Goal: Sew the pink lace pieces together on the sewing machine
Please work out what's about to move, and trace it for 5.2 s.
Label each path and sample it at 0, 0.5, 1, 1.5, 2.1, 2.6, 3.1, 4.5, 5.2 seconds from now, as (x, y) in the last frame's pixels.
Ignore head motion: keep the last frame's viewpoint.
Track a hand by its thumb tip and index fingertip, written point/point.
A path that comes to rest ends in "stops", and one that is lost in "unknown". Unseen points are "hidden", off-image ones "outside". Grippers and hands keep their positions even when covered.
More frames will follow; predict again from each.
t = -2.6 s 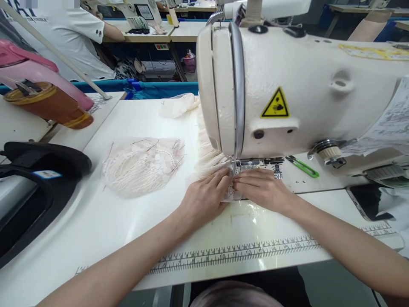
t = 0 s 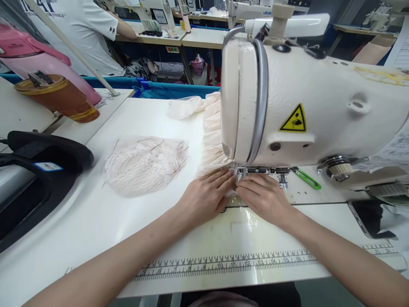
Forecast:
pink lace piece: (229, 182) (230, 183) (230, 181) (228, 179) (224, 175) (221, 173) (222, 173) (222, 173) (216, 168)
left hand: (226, 192)/(238, 179) (234, 194)/(240, 178) (236, 194)/(242, 179) (234, 195)/(242, 181) (228, 188)/(237, 179) (229, 191)/(239, 180) (234, 191)/(240, 178) (232, 193)/(243, 182) (236, 190)/(238, 177)
right hand: (246, 190)/(238, 194) (249, 186)/(239, 188) (256, 179)/(248, 182) (253, 179)/(246, 180) (247, 187)/(239, 189) (247, 188)/(238, 190) (250, 184)/(241, 185) (251, 185)/(244, 180) (240, 194)/(240, 178)

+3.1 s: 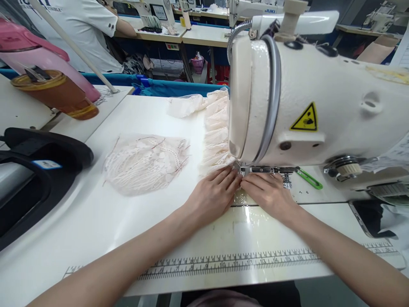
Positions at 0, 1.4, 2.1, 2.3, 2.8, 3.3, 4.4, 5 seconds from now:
pink lace piece: (224, 172) (224, 172) (218, 167) (218, 167) (218, 166) (217, 164) (220, 167) (220, 167)
pink lace piece: (146, 163) (146, 163) (146, 163) (146, 163) (146, 163) (146, 163) (248, 223) (230, 212)
left hand: (236, 190)/(242, 177) (234, 192)/(245, 181) (239, 189)/(240, 176) (239, 189)/(239, 175) (239, 188)/(239, 173) (241, 188)/(238, 172) (263, 233)/(265, 216) (241, 197)/(248, 179)
right hand: (252, 183)/(243, 185) (253, 185)/(246, 180) (242, 194)/(241, 178) (241, 193)/(241, 176) (241, 192)/(243, 175) (249, 186)/(252, 181) (266, 177)/(255, 174) (260, 184)/(249, 187)

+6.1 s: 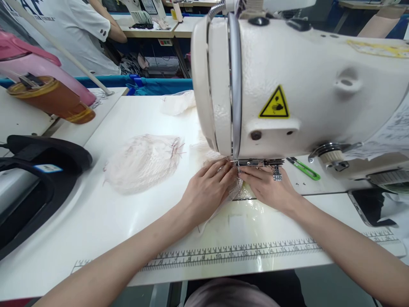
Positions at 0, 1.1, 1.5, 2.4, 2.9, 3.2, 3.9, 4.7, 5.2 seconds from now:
pink lace piece: (220, 191) (229, 179) (229, 180) (228, 181) (229, 180) (229, 179) (224, 178) stops
left hand: (232, 184)/(236, 170) (222, 182)/(229, 187) (227, 184)/(236, 183) (225, 191)/(240, 174) (233, 192)/(242, 173) (233, 190)/(241, 172) (222, 188)/(235, 175) (229, 190)/(234, 172) (230, 190)/(236, 173)
right hand: (251, 177)/(240, 174) (249, 184)/(240, 184) (245, 185)/(238, 188) (247, 182)/(240, 188) (250, 179)/(244, 183) (249, 177)/(245, 180) (245, 182)/(236, 184) (247, 181)/(239, 182) (250, 177)/(240, 178)

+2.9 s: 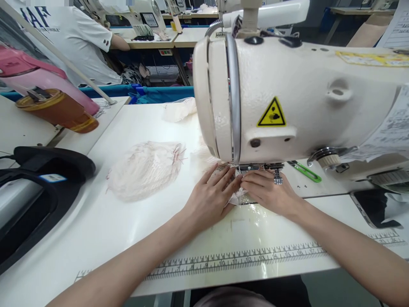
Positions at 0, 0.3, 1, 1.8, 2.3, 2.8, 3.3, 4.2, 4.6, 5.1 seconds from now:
pink lace piece: (231, 185) (231, 184) (226, 183) (226, 183) (227, 181) (228, 179) (226, 178) (222, 179) (223, 182) (224, 182)
left hand: (235, 196)/(243, 177) (235, 194)/(242, 176) (224, 193)/(237, 179) (231, 195)/(235, 176) (231, 194)/(237, 177) (232, 192)/(238, 176) (229, 189)/(234, 188) (231, 195)/(223, 203) (230, 204)/(240, 177) (227, 199)/(237, 178)
right hand: (251, 183)/(245, 187) (251, 181)/(246, 185) (247, 186)/(237, 188) (249, 185)/(240, 187) (252, 181)/(242, 183) (251, 180)/(241, 179) (249, 182)/(238, 183) (237, 202)/(237, 207) (238, 202)/(236, 205) (235, 202)/(232, 205)

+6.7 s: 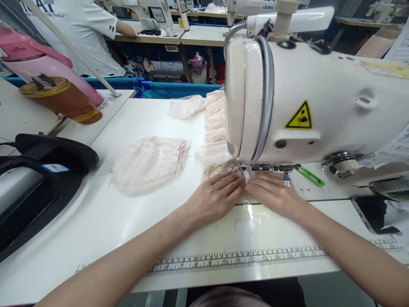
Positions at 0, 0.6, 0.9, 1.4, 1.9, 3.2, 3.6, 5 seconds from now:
pink lace piece: (225, 173) (221, 169) (220, 167) (220, 165) (219, 162) (218, 159) (217, 157) (218, 163)
pink lace piece: (150, 165) (150, 165) (150, 165) (150, 165) (150, 165) (150, 165) (150, 165) (132, 162)
left hand: (239, 196)/(246, 189) (238, 186)/(238, 183) (237, 185)/(237, 181) (236, 187)/(242, 176) (236, 187)/(243, 175) (237, 186)/(240, 170) (238, 186)/(241, 173) (99, 139)/(104, 149)
right hand: (254, 188)/(245, 191) (248, 188)/(240, 191) (250, 185)/(241, 188) (252, 181)/(243, 180) (250, 177)/(246, 178) (246, 185)/(243, 175) (251, 183)/(248, 181) unknown

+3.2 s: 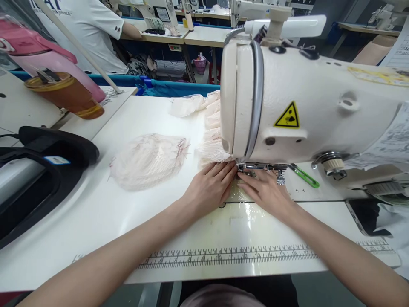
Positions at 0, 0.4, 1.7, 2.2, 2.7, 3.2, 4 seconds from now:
pink lace piece: (149, 160) (149, 160) (128, 158) outside (223, 237) (232, 219) (231, 203)
left hand: (233, 184)/(237, 169) (234, 185)/(238, 172) (100, 133)/(105, 143) outside/(24, 151) (230, 199)/(232, 196) (237, 199)/(247, 183) (241, 190)/(242, 174)

